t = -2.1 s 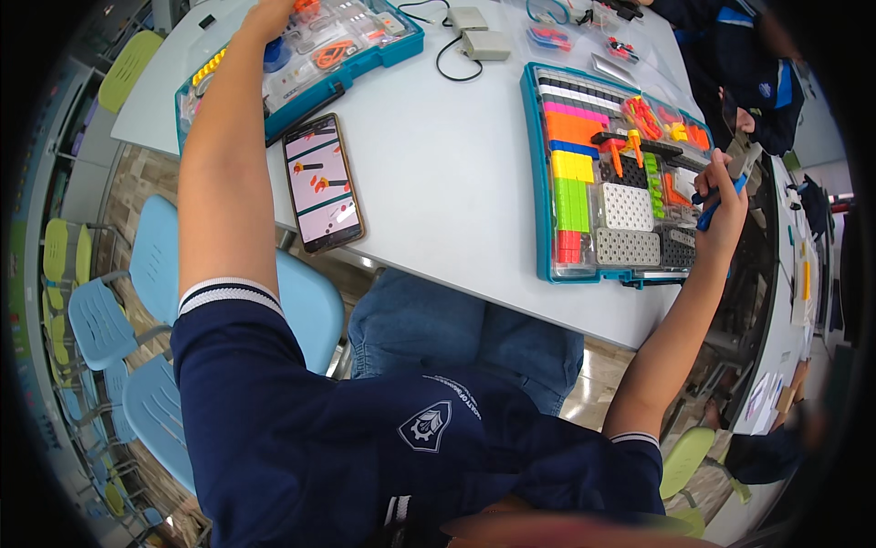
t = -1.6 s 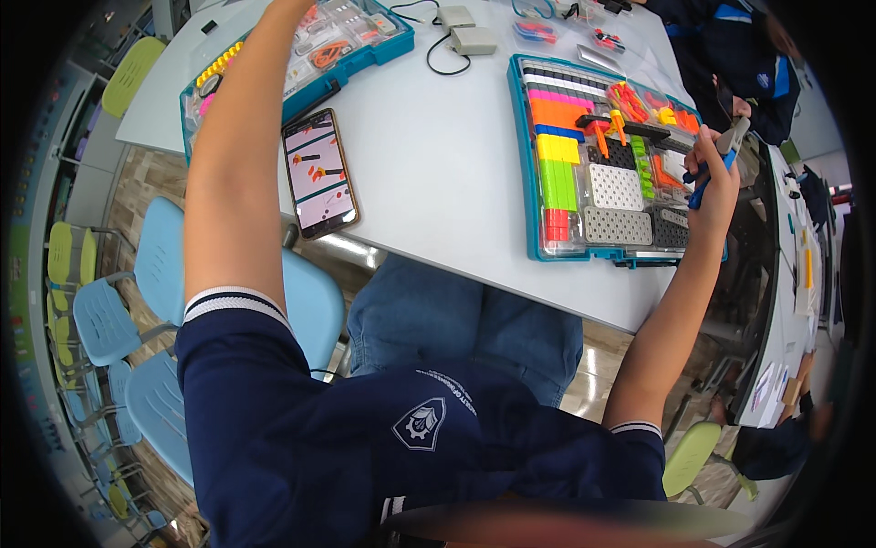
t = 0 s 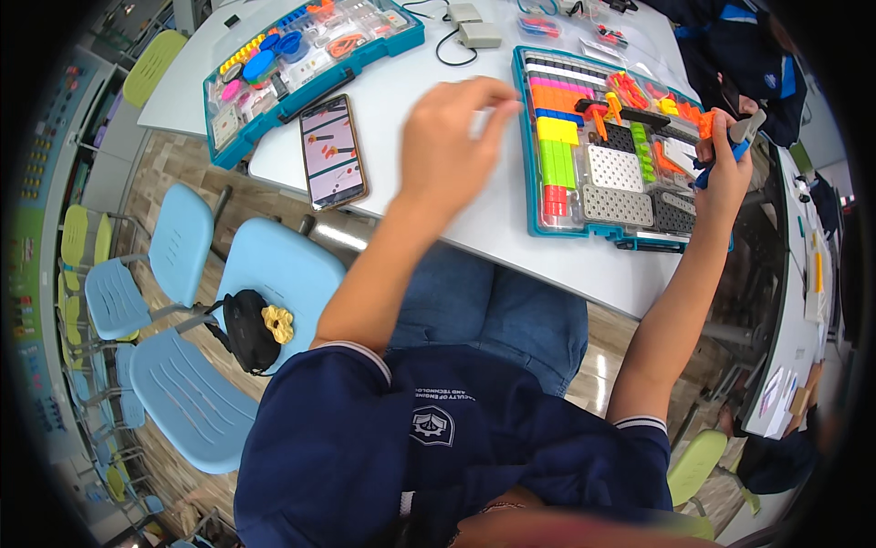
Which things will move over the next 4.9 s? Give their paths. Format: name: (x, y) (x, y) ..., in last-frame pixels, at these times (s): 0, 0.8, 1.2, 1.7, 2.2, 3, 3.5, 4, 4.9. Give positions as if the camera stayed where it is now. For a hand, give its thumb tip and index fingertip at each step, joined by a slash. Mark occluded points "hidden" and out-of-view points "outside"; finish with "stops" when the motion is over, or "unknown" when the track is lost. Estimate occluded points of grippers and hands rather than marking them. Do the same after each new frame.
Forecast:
black beam with yellow and orange parts: (623, 112) (623, 112) (623, 112) (623, 112) (623, 112) (623, 112) (623, 112) (623, 112) (644, 129)
orange connector block: (706, 125) (704, 130) (704, 126) (704, 126) (704, 126) (694, 122) (689, 117) (695, 122) (703, 124)
orange connector block: hidden hidden hidden hidden hidden hidden outside (581, 87) (581, 87)
left hand: (505, 102)/(499, 90) (333, 174)/(315, 131) (327, 160)/(300, 121) (300, 136)/(278, 103) (308, 11)/(311, 8) (297, 10)/(302, 5) outside (624, 61)/(618, 44) (664, 120)/(663, 92)

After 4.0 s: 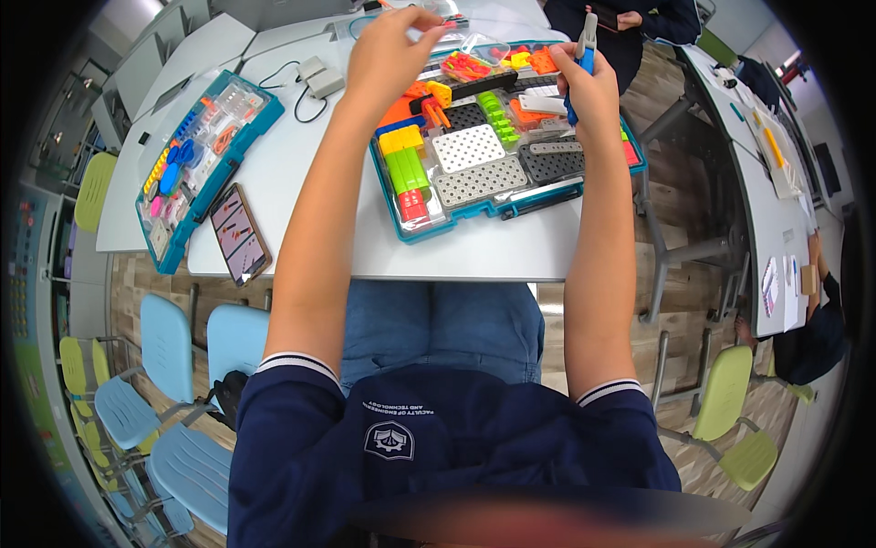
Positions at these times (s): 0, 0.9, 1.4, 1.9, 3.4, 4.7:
blue and gray pliers: (583, 62) (582, 66) (576, 63) (567, 60) (562, 62) (559, 69)
black beam with yellow and orange parts: (467, 89) (483, 97) (492, 109) (484, 102) (481, 98) (470, 80)
orange connector block: (546, 60) (553, 58) (540, 59) (530, 54) (528, 49) (514, 42)
left hand: (446, 43)/(439, 30) (500, 77)/(497, 50) (529, 75)/(522, 72) (515, 59)/(506, 74) (506, 48)/(501, 63) (499, 54)/(492, 60)
right hand: (551, 48)/(553, 51) (558, 44)/(551, 42) (545, 43)/(545, 44) (533, 44)/(529, 39) (541, 35)/(524, 48) (528, 59)/(533, 42)

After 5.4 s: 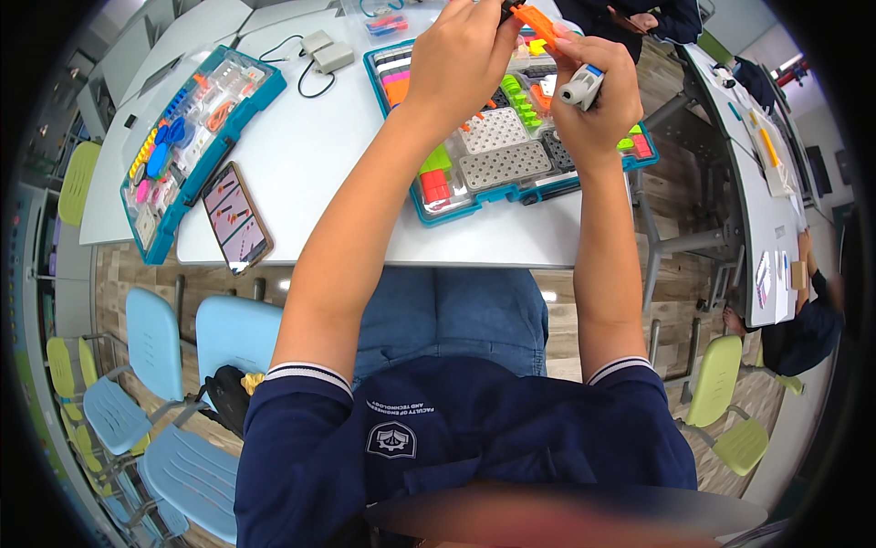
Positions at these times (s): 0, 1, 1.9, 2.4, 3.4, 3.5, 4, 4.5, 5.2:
blue and gray pliers: (582, 86) (583, 85) (571, 84) (565, 79) (571, 68) (585, 54) (525, 56) (424, 68) (540, 42)
black beam with yellow and orange parts: (504, 16) (505, 18) (505, 21) (502, 21) (500, 18) (452, 63) (362, 19) (329, 14) (386, 1)
orange connector block: (537, 22) (540, 26) (535, 29) (533, 29) (531, 20) (481, 10) (316, 15) (309, 17) outside
orange connector block: (433, 67) (433, 67) (433, 67) (433, 67) (433, 67) (433, 67) (433, 67) (462, 48) (506, 23)
left hand: (510, 21)/(501, 9) (518, 33)/(504, 19) (514, 34)/(503, 24) (512, 34)/(496, 28) (507, 30)/(490, 28) (475, 13)/(468, 17) (346, 6)/(353, 4) (369, 5)/outside outside
right hand: (551, 69)/(561, 42) (553, 73)/(563, 43) (543, 68)/(558, 48) (541, 68)/(560, 51) (541, 53)/(561, 33) (549, 39)/(572, 20) (508, 63)/(513, 34) (452, 85)/(442, 63) (517, 32)/(502, 17)

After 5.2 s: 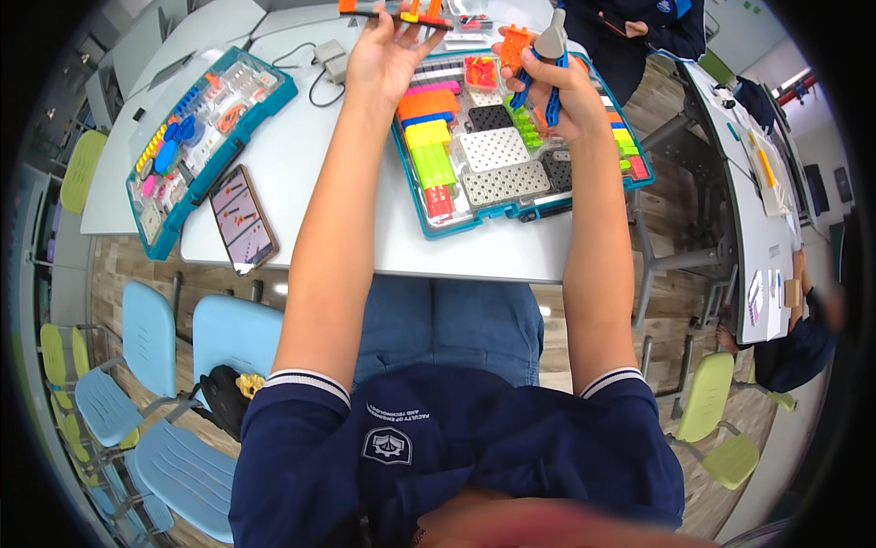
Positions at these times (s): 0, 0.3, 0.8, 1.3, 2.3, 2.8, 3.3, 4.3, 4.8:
blue and gray pliers: (546, 64) (546, 64) (548, 65) (538, 60) (523, 66) (511, 58) (489, 67) (471, 80) (494, 70)
black beam with yellow and orange parts: (400, 15) (411, 29) (412, 21) (430, 32) (442, 35) (430, 35) (417, 40) (404, 40) (416, 28)
orange connector block: (348, 5) (394, 1) outside hidden hidden hidden hidden hidden hidden
orange connector block: (515, 45) (518, 46) (519, 44) (513, 37) (495, 42) (477, 48) (452, 64) (435, 71) (448, 73)
left hand: (384, 14)/(390, 8) (403, 28)/(424, 19) (395, 21)/(420, 11) (403, 13)/(420, 3) (432, 23)/(430, 18) (401, 7)/(429, 14) (392, 6)/(426, 24) (368, 5)/outside (387, 7)/(417, 1)
right hand: (525, 54)/(511, 38) (522, 54)/(512, 35) (526, 48)/(518, 32) (508, 46)/(509, 29) (483, 52)/(497, 49) (462, 65)/(481, 50) (442, 75)/(466, 60) (437, 85)/(457, 66) (440, 84)/(473, 73)

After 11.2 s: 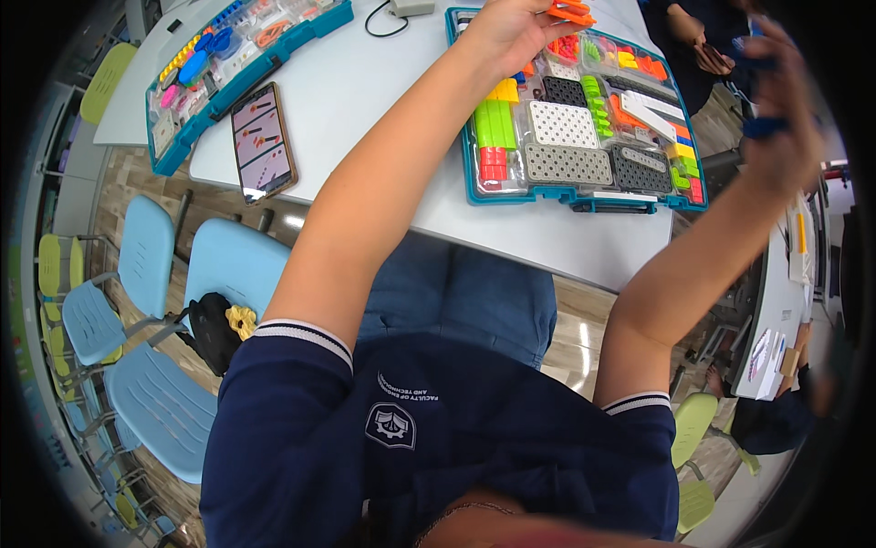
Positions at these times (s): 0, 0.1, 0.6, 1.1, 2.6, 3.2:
blue and gray pliers: (757, 85) (715, 77) (655, 74) (667, 78) (679, 87) (686, 80)
black beam with yellow and orange parts: (558, 5) (561, 8) outside (613, 14) (619, 15) outside
orange connector block: hidden hidden hidden (677, 42) (668, 61) (668, 47)
orange connector block: (571, 15) (571, 17) (548, 9) (544, 18) (549, 3) outside
left hand: outside outside outside outside/(580, 10) (557, 6)/outside (534, 4)/outside
right hand: (781, 61)/(772, 45) (691, 41)/(685, 34) (646, 38)/(639, 50) (667, 42)/(653, 34) (682, 54)/(678, 46) (678, 49)/(682, 37)

